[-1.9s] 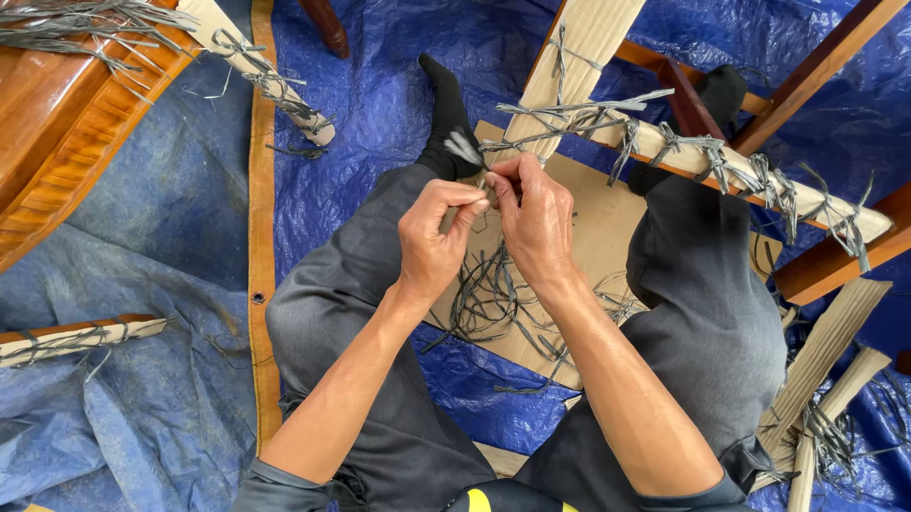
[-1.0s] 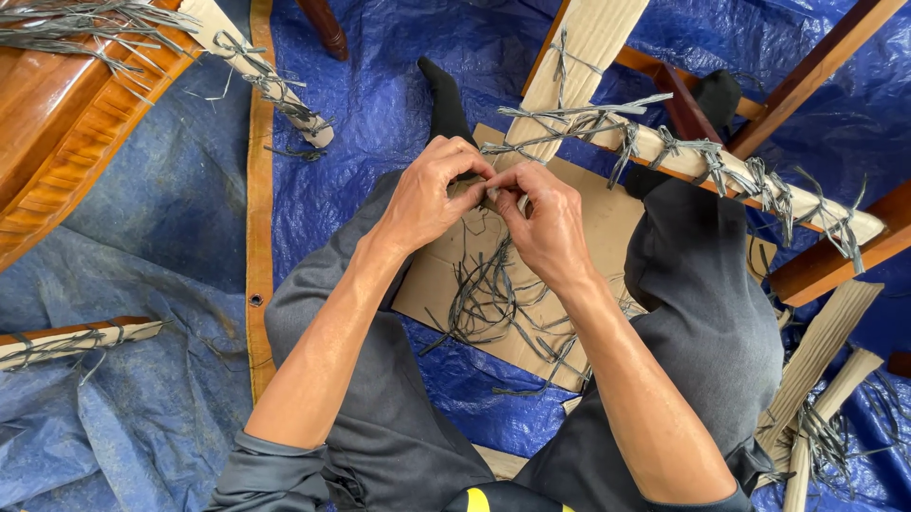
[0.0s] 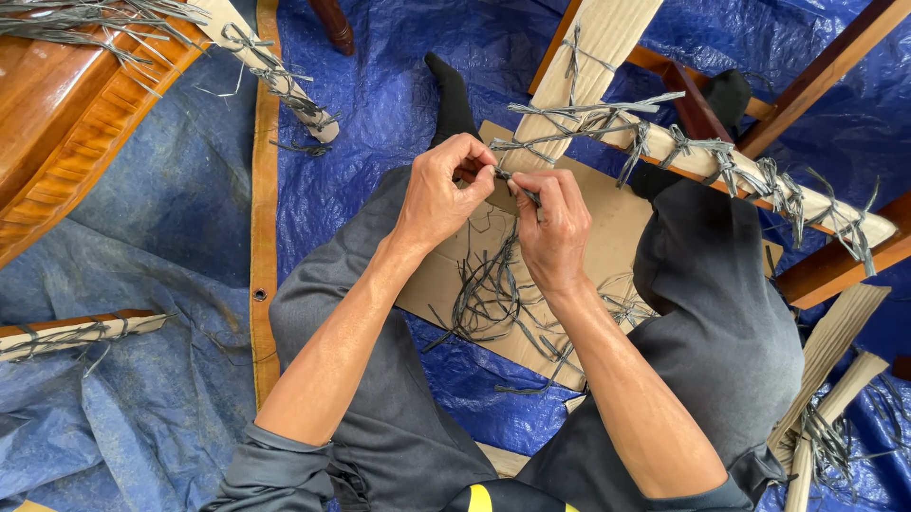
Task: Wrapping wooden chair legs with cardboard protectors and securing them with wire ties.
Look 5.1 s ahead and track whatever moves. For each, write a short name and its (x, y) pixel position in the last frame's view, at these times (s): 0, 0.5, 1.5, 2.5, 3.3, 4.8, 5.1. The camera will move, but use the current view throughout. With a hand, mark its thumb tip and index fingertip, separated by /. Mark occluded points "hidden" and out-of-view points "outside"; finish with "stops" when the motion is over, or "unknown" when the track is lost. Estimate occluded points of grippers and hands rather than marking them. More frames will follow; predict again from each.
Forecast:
short gray plastic tie: (504, 176) (513, 200) stops
gray plastic tie: hidden hidden (495, 292) (545, 360) (642, 31) outside outside
left hand: (491, 167)/(490, 163) (474, 179)/(467, 156) (485, 302)/(484, 283) (470, 368)/(495, 324) outside outside outside
right hand: (513, 185)/(521, 180) (568, 211)/(580, 206) (504, 294)/(507, 293) (609, 385)/(610, 399) (642, 36)/(631, 37) outside outside

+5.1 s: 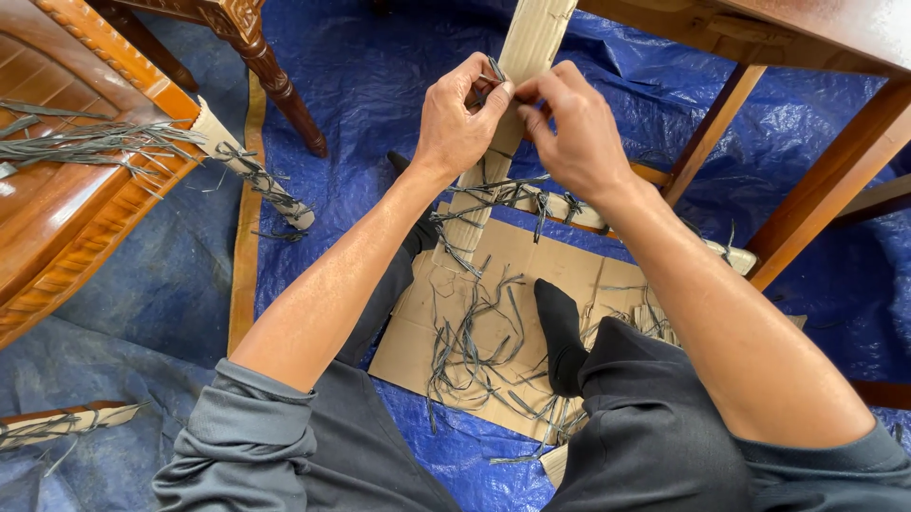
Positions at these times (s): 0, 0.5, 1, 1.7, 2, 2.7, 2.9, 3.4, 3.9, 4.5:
gray plastic tie: (501, 82) (518, 95) (523, 86) (506, 95) stops
left hand: (512, 83)/(498, 93) (508, 116)/(507, 96) (517, 39)/(526, 21) (503, 83)/(493, 101) (502, 81)/(510, 95) (506, 81)/(508, 84) (499, 76)/(500, 78) (475, 65)/(483, 73) (507, 84)/(502, 77) (490, 101)/(491, 84)
right hand: (522, 108)/(525, 95) (520, 94)/(524, 89) (505, 92)/(505, 90) (506, 104)/(512, 93) (507, 95)/(516, 92) (504, 96)/(519, 93) (507, 98)/(522, 96) (524, 129)/(539, 137) (496, 67)/(507, 68) (506, 84)/(516, 83)

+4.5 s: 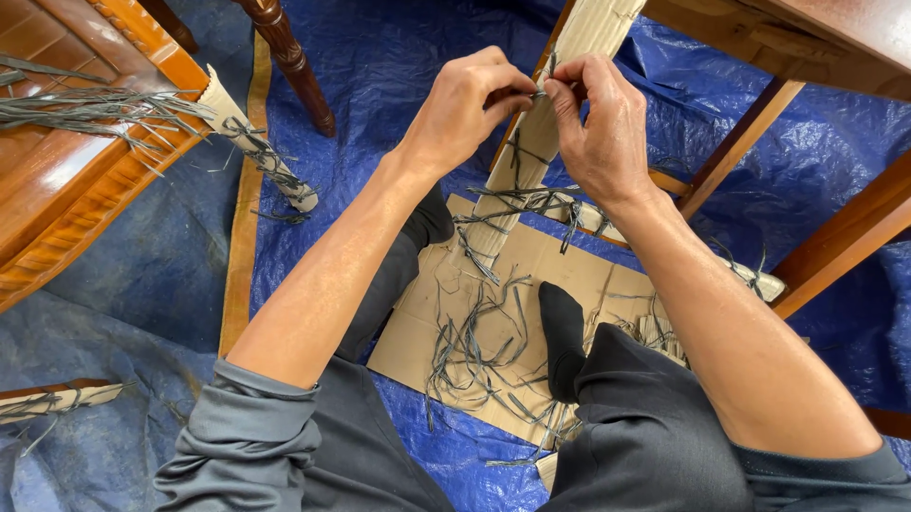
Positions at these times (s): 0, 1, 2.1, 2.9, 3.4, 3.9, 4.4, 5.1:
left hand: (526, 97)/(529, 79) (523, 82)/(514, 78) (535, 88)/(542, 49) (544, 86)/(522, 51) (542, 74)/(556, 63) (540, 85)/(538, 75) (526, 86)/(524, 77) (492, 365)/(489, 351)
right hand: (548, 80)/(559, 81) (529, 90)/(532, 85) (545, 100)/(545, 86) (551, 86)/(556, 66) (553, 84)/(567, 79) (548, 89)/(565, 84) (569, 108)/(582, 102) (627, 203)/(636, 204)

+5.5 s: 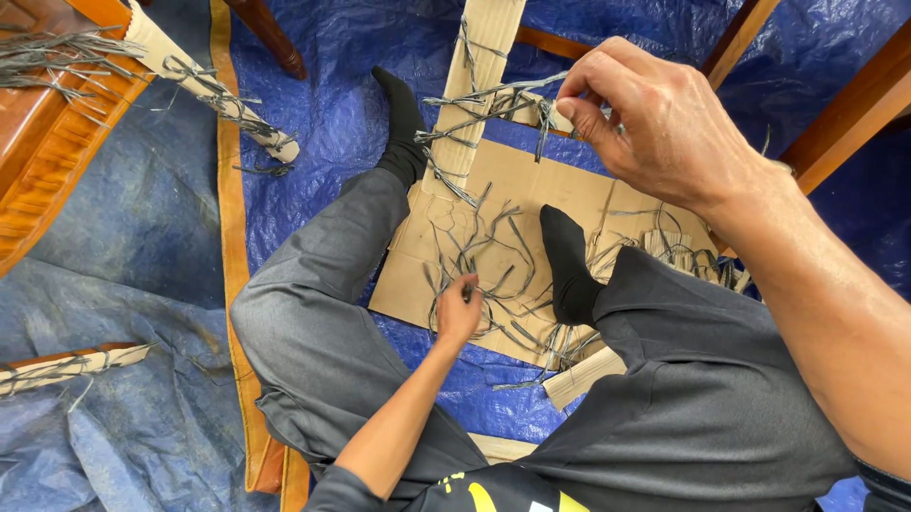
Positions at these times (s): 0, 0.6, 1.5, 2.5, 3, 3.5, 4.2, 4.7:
long thick gray plastic tie: (471, 290) (477, 235) (703, 71) outside outside outside outside outside
left hand: (478, 290)/(473, 276) (460, 233)/(474, 223) (363, 62)/(363, 59) outside outside outside outside outside
right hand: (563, 111)/(575, 100) (459, 201)/(463, 187) outside outside outside outside outside outside/(556, 4)

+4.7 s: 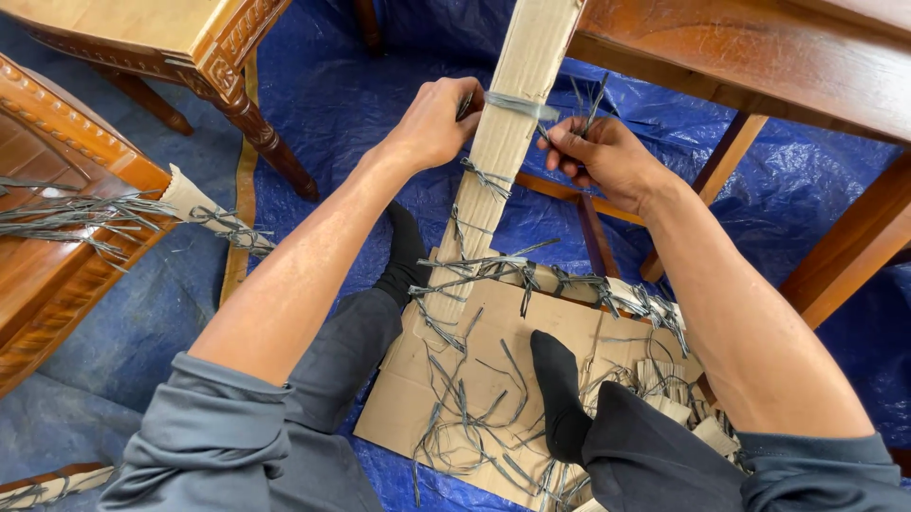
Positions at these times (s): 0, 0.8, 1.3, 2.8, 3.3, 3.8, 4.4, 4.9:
long thick gray plastic tie: (520, 105) (529, 80) (523, 88) (506, 119) (502, 117) (500, 100) (512, 103) (512, 119)
left hand: (488, 116)/(480, 111) (479, 89)/(495, 64) (485, 98)/(502, 57) (456, 94)/(465, 85) (433, 72)/(413, 72) (515, 124)/(511, 91) (514, 101)/(506, 93) (465, 84)/(462, 78)
right hand: (550, 134)/(546, 153) (556, 102)/(545, 126) (569, 96)/(563, 96) (569, 120)/(562, 113) (593, 156)/(587, 144) (496, 106)/(521, 99) (531, 123)/(538, 119) (595, 158)/(595, 158)

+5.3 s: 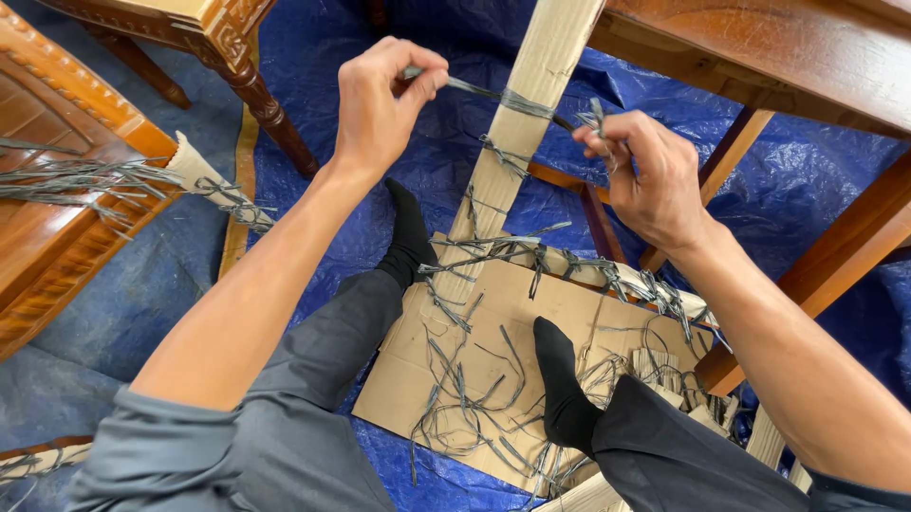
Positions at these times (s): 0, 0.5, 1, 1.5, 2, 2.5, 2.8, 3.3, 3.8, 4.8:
long thick gray plastic tie: (527, 105) (497, 79) (493, 102) (497, 94) (501, 89) (512, 95) (508, 96) (506, 96) (515, 95) (511, 104)
left hand: (443, 72)/(439, 64) (494, 59)/(487, 52) (496, 103)/(501, 87) (495, 66)/(502, 105) (473, 57)/(482, 70) (451, 50)/(465, 59) (464, 70)/(479, 73) (497, 108)/(496, 92) (499, 119)/(486, 72) (515, 115)/(516, 88)
right hand: (597, 133)/(603, 139) (497, 88)/(492, 77) (493, 91)/(492, 85) (502, 99)/(506, 89) (518, 100)/(535, 99) (536, 113)/(551, 115) (531, 114)/(544, 112) (514, 107)/(516, 93) (541, 121)/(552, 110) (501, 86)/(507, 85)

